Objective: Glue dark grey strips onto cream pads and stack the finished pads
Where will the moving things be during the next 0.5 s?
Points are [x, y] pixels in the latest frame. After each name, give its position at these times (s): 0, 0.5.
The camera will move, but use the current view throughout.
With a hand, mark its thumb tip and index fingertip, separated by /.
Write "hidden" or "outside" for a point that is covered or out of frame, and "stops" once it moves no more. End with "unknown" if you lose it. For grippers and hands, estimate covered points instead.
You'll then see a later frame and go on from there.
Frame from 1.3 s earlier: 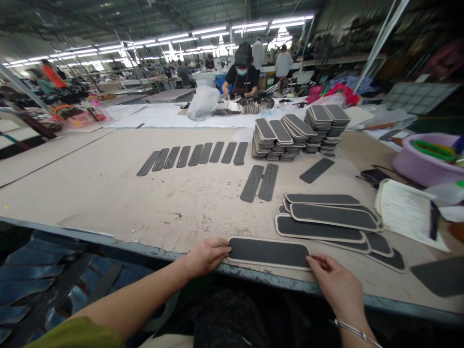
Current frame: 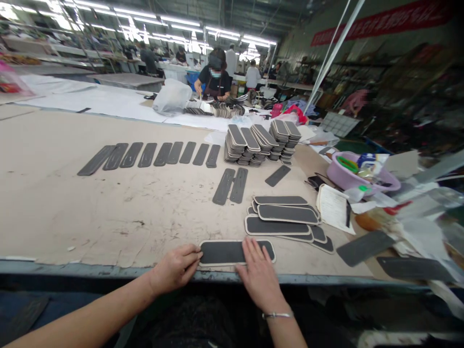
left hand: [197, 262]/[206, 257] [232, 287]/[237, 257]
right hand: [237, 266]/[243, 242] [256, 263]/[261, 241]

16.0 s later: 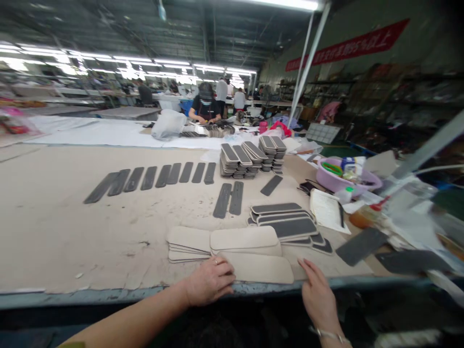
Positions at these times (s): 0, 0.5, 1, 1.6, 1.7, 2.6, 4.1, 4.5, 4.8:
dark grey strip: [223, 200] [223, 200] [223, 200] [227, 196] [225, 200] [222, 301] [260, 274] stops
left hand: [237, 294]/[238, 286] [232, 282]/[235, 277] [218, 221]/[216, 223] [218, 207]/[219, 209] [213, 206]/[214, 208] [198, 286]/[200, 285] [224, 269]/[219, 275] [224, 271]/[219, 278] [226, 275]/[219, 281]

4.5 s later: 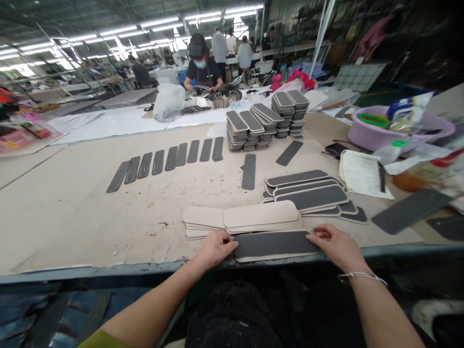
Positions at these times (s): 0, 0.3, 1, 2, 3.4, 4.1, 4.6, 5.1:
left hand: [236, 243]/[232, 250] [238, 247]/[231, 253] [237, 247]/[233, 252] [236, 247]/[232, 252] [237, 250]/[240, 248] [233, 251]/[242, 240] [268, 296]/[269, 254] [259, 297]/[272, 256]
right hand: [308, 235]/[314, 233] [309, 236]/[313, 233] [310, 236]/[313, 232] [309, 233]/[313, 232] [243, 272]/[246, 241] [300, 251]/[304, 231] [300, 252]/[304, 231] [306, 248]/[318, 228]

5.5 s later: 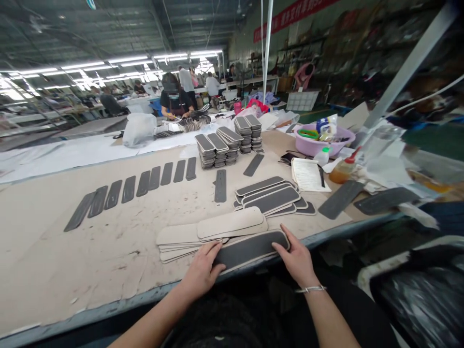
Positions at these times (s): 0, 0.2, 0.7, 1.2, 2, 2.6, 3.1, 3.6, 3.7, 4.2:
cream pad with black underside: [252, 250] [253, 256] [256, 257] [269, 190] [271, 201] stops
dark grey strip: [252, 250] [252, 255] [254, 256] [268, 189] [271, 200] stops
cream pad: [231, 221] [231, 221] [231, 221] [231, 221] [235, 220] [237, 254] stops
dark grey strip: [220, 186] [220, 186] [220, 186] [220, 186] [220, 186] [220, 186] [220, 186] [214, 184] [215, 187] [211, 267]
left hand: [221, 263]/[223, 245] [220, 262]/[222, 252] [230, 253]/[226, 256] [256, 190]/[249, 190] [230, 231]/[231, 218] [237, 244]/[237, 235] [219, 202]/[218, 206] [210, 192]/[212, 192] [204, 195]/[205, 196] [181, 266]/[183, 263]
right hand: [276, 242]/[281, 226] [283, 239]/[280, 233] [299, 234]/[290, 228] [301, 232]/[295, 225] [279, 239]/[279, 232] [260, 260]/[254, 246] [261, 259]/[255, 244] [263, 254]/[261, 237] [267, 248]/[266, 233] [258, 258]/[247, 257]

